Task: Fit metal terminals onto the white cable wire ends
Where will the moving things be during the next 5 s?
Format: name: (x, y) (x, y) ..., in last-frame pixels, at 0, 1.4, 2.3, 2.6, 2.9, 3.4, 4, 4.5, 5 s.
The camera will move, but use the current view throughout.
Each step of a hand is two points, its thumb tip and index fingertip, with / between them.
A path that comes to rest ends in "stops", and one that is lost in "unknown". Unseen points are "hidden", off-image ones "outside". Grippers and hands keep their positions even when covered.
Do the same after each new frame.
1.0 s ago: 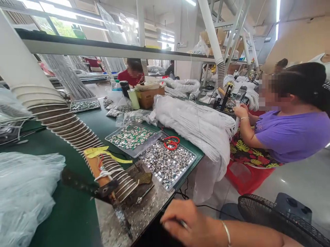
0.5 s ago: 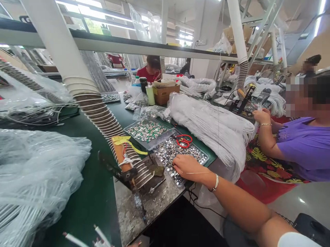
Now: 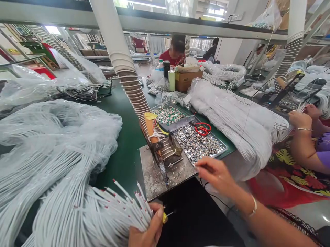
bundle of white cables: hidden (73, 212) (73, 209) (74, 206) (75, 204) (73, 206) (74, 203) (73, 205) (64, 227)
thin solder wire: hidden (203, 222) (199, 216) (199, 219) (200, 220) (198, 215) (198, 213) (200, 213) (217, 220)
small yellow connector holder: hidden (168, 195) (166, 189) (167, 191) (169, 193) (168, 189) (168, 190) (169, 192) (153, 230)
small metal terminal: (196, 167) (172, 195) (170, 190) (171, 191) (172, 193) (171, 188) (171, 187) (173, 191) (181, 214)
right hand: (196, 167)/(194, 169) (183, 202)/(180, 206) (180, 196)/(179, 202) (181, 200)/(179, 206) (180, 200)/(178, 206) (178, 194)/(176, 199) (178, 194)/(176, 198) (179, 195)/(179, 199) (189, 201)/(188, 208)

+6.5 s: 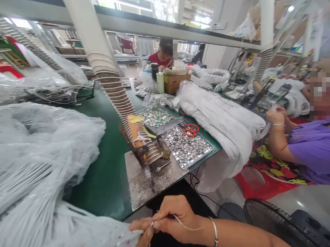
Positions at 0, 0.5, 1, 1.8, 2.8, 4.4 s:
bundle of white cables: hidden hidden (42, 229) (31, 240) hidden hidden
thin solder wire: (186, 227) (203, 161) (201, 177) (193, 218) (187, 219) (198, 218)
small yellow connector holder: hidden hidden (153, 228) (160, 220) hidden hidden
small metal terminal: hidden hidden (181, 168) (163, 222) (159, 197) (161, 206)
right hand: (153, 230)/(154, 232) (183, 148)/(182, 150) (182, 169)/(181, 172) (164, 226)/(162, 226) (165, 202)/(165, 207) (164, 209)/(163, 213)

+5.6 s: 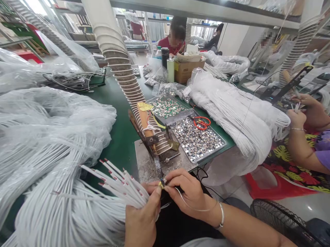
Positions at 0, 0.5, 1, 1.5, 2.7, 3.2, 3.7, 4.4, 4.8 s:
bundle of white cables: (54, 202) (56, 202) (44, 226) (50, 226) hidden hidden hidden (58, 212) (54, 211)
thin solder wire: (190, 207) (191, 205) (214, 212) (179, 235) (198, 214) (214, 146) (213, 139) (198, 214) (195, 214)
small yellow connector holder: (161, 185) (162, 188) (142, 238) hidden hidden hidden hidden (164, 208) (165, 211)
small metal terminal: (164, 183) (166, 187) (178, 205) hidden hidden hidden hidden hidden hidden
left hand: (160, 187)/(159, 192) (161, 191)/(161, 197) (135, 226)/(139, 217) (154, 233)/(153, 239) unknown
right hand: (169, 188)/(168, 192) (171, 190)/(171, 193) (189, 197)/(186, 204) (141, 240)/(139, 244) (177, 220)/(162, 206) (197, 136)/(195, 137) (195, 134)/(195, 135) (171, 212)/(170, 215) (170, 217)/(168, 218)

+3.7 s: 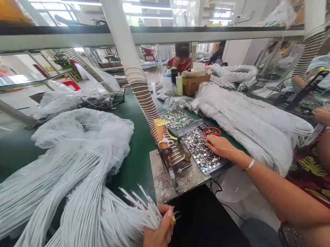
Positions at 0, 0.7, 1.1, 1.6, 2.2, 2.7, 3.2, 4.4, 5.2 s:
bundle of white cables: hidden (94, 212) (92, 211) (92, 211) (92, 208) (95, 205) (96, 202) (97, 204) (93, 208)
thin solder wire: (225, 149) (214, 227) (211, 227) (211, 227) (219, 238) (215, 229) (214, 227) (226, 232) (220, 236)
small yellow connector holder: hidden (180, 218) (180, 222) (180, 221) (178, 205) (176, 195) (175, 195) (179, 203) (180, 209)
small metal terminal: hidden (184, 222) (183, 225) (184, 223) (183, 205) (181, 194) (179, 193) (183, 204) (182, 205)
right hand: (206, 143)/(206, 145) (187, 223)/(185, 225) (186, 227)/(184, 229) (187, 225)/(185, 227) (196, 214)/(196, 220) (192, 203)/(193, 209) (191, 203)/(192, 209) (188, 209)/(188, 213) (190, 211)/(190, 214)

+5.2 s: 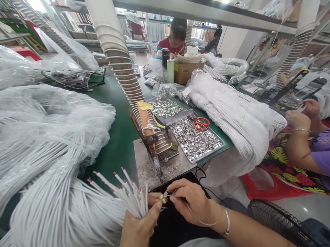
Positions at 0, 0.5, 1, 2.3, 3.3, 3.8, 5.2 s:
bundle of white cables: (52, 206) (52, 200) (54, 197) (42, 228) (52, 213) (53, 217) hidden
thin solder wire: (201, 222) (195, 214) (193, 209) (214, 210) (189, 230) (192, 232) hidden
small yellow connector holder: (163, 198) (162, 188) (161, 184) (132, 239) (165, 246) outside hidden
small metal terminal: (166, 195) (164, 186) (163, 181) (180, 200) hidden hidden hidden
left hand: (162, 199)/(160, 208) (161, 190)/(160, 196) (160, 187)/(158, 192) (124, 232)/(129, 232) (163, 233)/outside (153, 222)/outside unknown
right hand: (174, 200)/(173, 203) (173, 195)/(175, 199) (172, 190)/(174, 194) (190, 187)/(191, 195) (155, 232)/(153, 232) (157, 231)/(156, 233) (194, 158)/(190, 161)

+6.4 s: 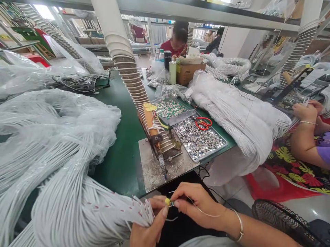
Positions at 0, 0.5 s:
left hand: (166, 206)/(164, 210) (164, 210)/(165, 218)

